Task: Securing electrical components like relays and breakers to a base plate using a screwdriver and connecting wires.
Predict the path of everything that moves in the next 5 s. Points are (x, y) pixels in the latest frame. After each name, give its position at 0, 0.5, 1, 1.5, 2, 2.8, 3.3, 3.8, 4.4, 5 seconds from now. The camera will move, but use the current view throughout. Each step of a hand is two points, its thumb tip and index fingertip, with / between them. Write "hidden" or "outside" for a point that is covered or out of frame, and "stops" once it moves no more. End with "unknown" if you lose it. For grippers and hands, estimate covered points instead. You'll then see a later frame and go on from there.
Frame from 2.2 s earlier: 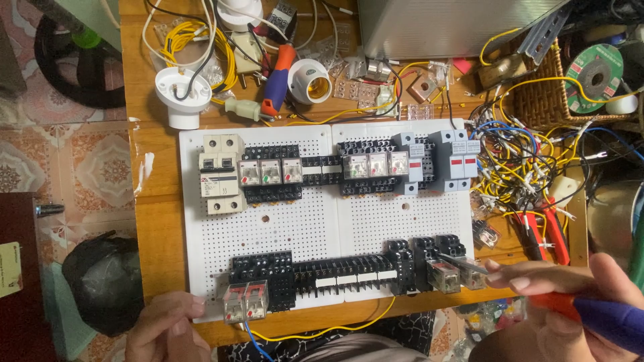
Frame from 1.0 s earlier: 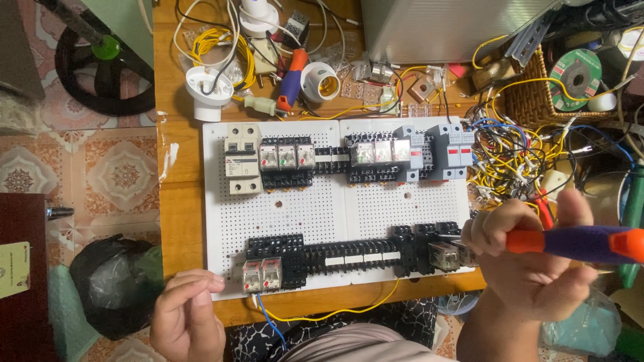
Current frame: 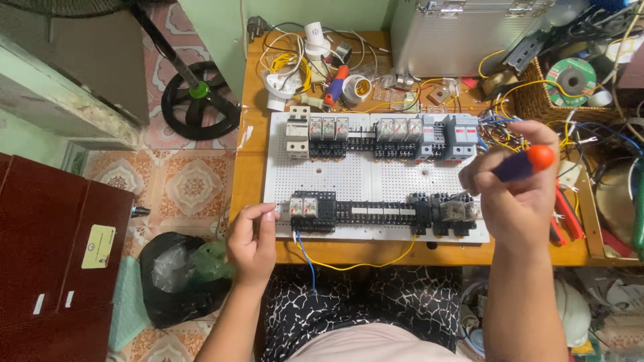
screwdriver with blue and orange handle: (508, 169) (530, 165) (526, 170) (533, 171) (509, 163) (523, 154) (505, 175) (527, 187) (524, 183) (508, 184)
right hand: (482, 175)/(515, 134) (504, 166)/(539, 139) (499, 172)/(543, 155) (514, 164)/(545, 153) (522, 171)/(517, 144) (579, 192)/(519, 140) (514, 185)/(519, 158) (531, 196)/(558, 164) (537, 189)/(550, 156) (480, 190)/(542, 163)

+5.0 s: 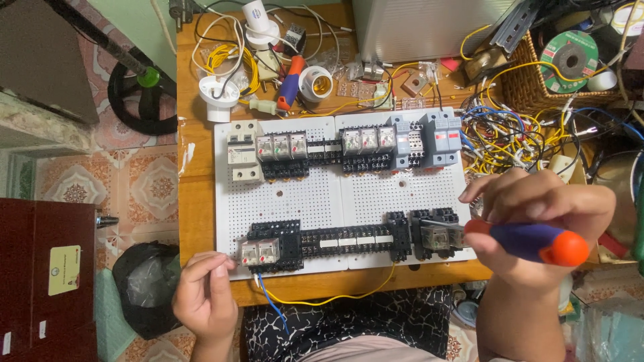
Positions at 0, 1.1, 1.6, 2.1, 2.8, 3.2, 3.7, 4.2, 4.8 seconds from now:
screwdriver with blue and orange handle: (505, 236) (513, 215) (505, 220) (488, 215) (496, 213) (492, 209) (463, 204) (489, 224) (481, 210)
left hand: (220, 266)/(225, 261) (220, 266)/(225, 258) (213, 277)/(218, 265) (211, 284)/(221, 272) (217, 280)/(226, 270) (214, 284)/(224, 274) (218, 286)/(223, 274) (541, 285)/(581, 251) (546, 261)/(588, 247)
right hand: (469, 238)/(549, 212) (521, 254)/(547, 163) (512, 238)/(515, 202) (457, 247)/(457, 210) (454, 239)/(462, 194) (450, 235)/(459, 191) (427, 233)/(436, 224) (443, 224)/(464, 235) (442, 222)/(463, 240)

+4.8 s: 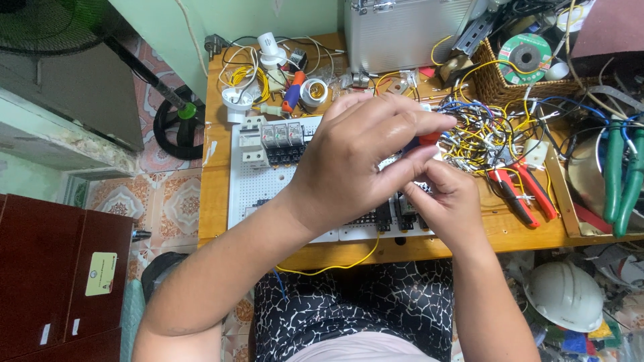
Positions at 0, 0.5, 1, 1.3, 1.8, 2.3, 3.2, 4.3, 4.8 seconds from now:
screwdriver with blue and orange handle: (415, 145) (413, 144) (418, 159) (410, 149) (409, 147) (410, 152) (411, 167) (401, 159) (402, 160)
left hand: (433, 150)/(449, 128) (411, 152)/(452, 117) (439, 178)/(438, 134) (408, 158)/(444, 126) (422, 153)/(451, 122) (435, 165)/(451, 131) (429, 189)/(457, 95) (426, 173)/(432, 128) (426, 172)/(431, 135)
right hand: (405, 178)/(423, 191) (404, 183)/(409, 192) (402, 187)/(405, 181) (401, 190)/(394, 176) (397, 183)/(408, 184) (400, 185)/(421, 194) (402, 187)/(417, 197) (400, 183)/(406, 188) (403, 187)/(401, 188)

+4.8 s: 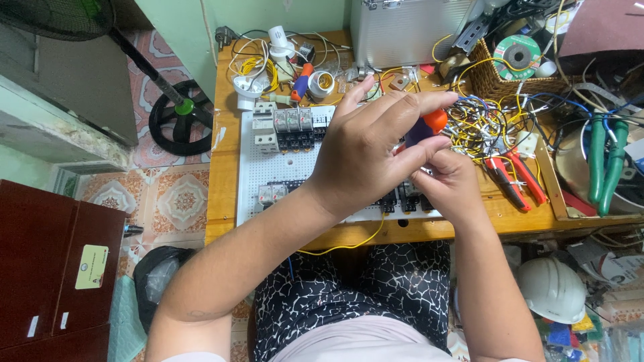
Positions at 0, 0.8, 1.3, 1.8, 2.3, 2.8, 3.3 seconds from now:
screwdriver with blue and orange handle: (415, 136) (406, 133) (405, 130) (405, 130) (397, 134) (414, 129) (409, 139)
left hand: (442, 137)/(451, 99) (413, 137)/(440, 81) (409, 135)/(448, 86) (426, 134)/(447, 97) (427, 129)/(445, 99) (415, 134)/(451, 96) (427, 121)/(462, 66)
right hand: (410, 167)/(408, 168) (402, 170)/(392, 155) (399, 166)/(392, 158) (398, 166)/(403, 169) (393, 166)/(394, 165) (399, 171)/(389, 151) (386, 160)/(393, 162)

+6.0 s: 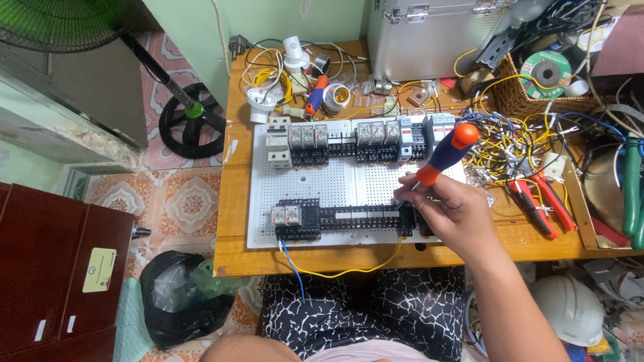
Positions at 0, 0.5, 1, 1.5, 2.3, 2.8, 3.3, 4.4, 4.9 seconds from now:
screwdriver with blue and orange handle: (437, 165) (423, 174) (424, 168) (426, 157) (424, 166) (428, 191) (432, 181) (431, 188) (418, 194)
right hand: (411, 196)/(403, 184) (402, 199)/(400, 189) (403, 199)/(404, 194) (410, 199)/(410, 188) (408, 194)/(400, 183) (397, 203)/(416, 201) (395, 195)/(397, 189) (394, 197)/(407, 203) (391, 203)/(407, 213)

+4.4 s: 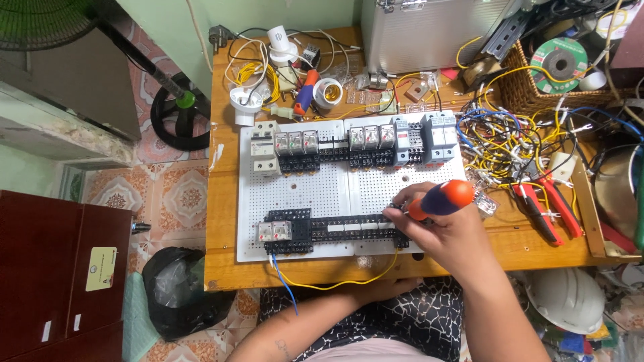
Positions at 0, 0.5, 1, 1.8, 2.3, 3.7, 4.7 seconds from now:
screwdriver with blue and orange handle: (429, 205) (415, 210) (423, 217) (425, 194) (427, 195) (419, 187) (414, 197)
left hand: (417, 281)/(414, 254) (413, 350)/(424, 329) (449, 230)/(460, 212) (436, 209)/(470, 157) (430, 206)/(460, 157) (424, 195)/(445, 156) (389, 268)/(385, 236)
right hand: (389, 215)/(402, 220) (385, 221)/(403, 230) (406, 234)/(416, 193) (419, 212)/(415, 196) (426, 213)/(419, 191) (415, 210)/(415, 206) (407, 218)/(400, 210)

